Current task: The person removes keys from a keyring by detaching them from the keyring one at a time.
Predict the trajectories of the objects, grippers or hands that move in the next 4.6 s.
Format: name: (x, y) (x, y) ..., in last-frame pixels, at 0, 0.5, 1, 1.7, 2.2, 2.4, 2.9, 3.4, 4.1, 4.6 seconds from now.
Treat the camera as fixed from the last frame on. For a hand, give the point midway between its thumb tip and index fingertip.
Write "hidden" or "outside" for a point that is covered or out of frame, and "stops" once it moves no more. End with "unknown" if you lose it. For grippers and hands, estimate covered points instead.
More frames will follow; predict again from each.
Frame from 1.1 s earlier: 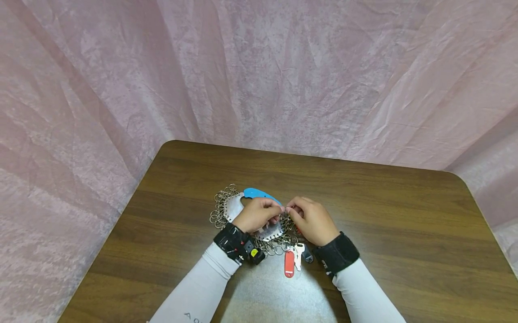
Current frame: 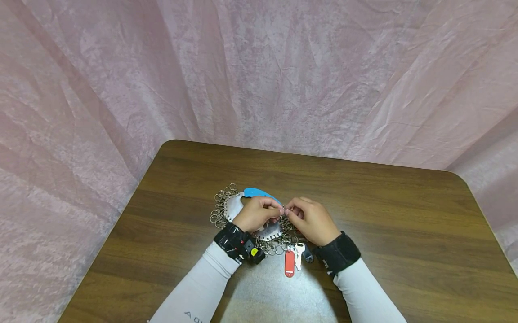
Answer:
key with yellow tag: hidden hidden hidden (290, 216) (290, 215) (290, 215) (299, 212) (313, 206) (340, 203) (358, 200)
right hand: (284, 211) (284, 210) (285, 209) (286, 208) (287, 208) (288, 208) (295, 203) (315, 198) (345, 194) (364, 191)

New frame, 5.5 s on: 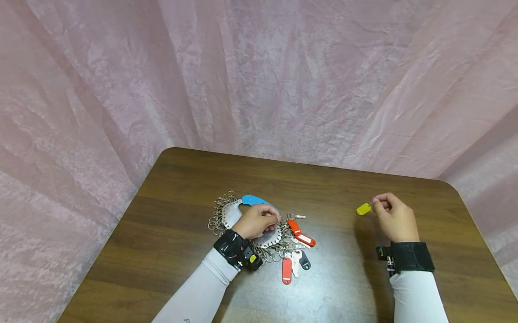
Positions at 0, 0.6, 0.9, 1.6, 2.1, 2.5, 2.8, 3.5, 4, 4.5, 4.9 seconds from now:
right hand: (372, 200) (377, 203) (376, 207) (374, 204) (347, 202) (326, 207) (309, 213) (287, 218) (290, 221) stops

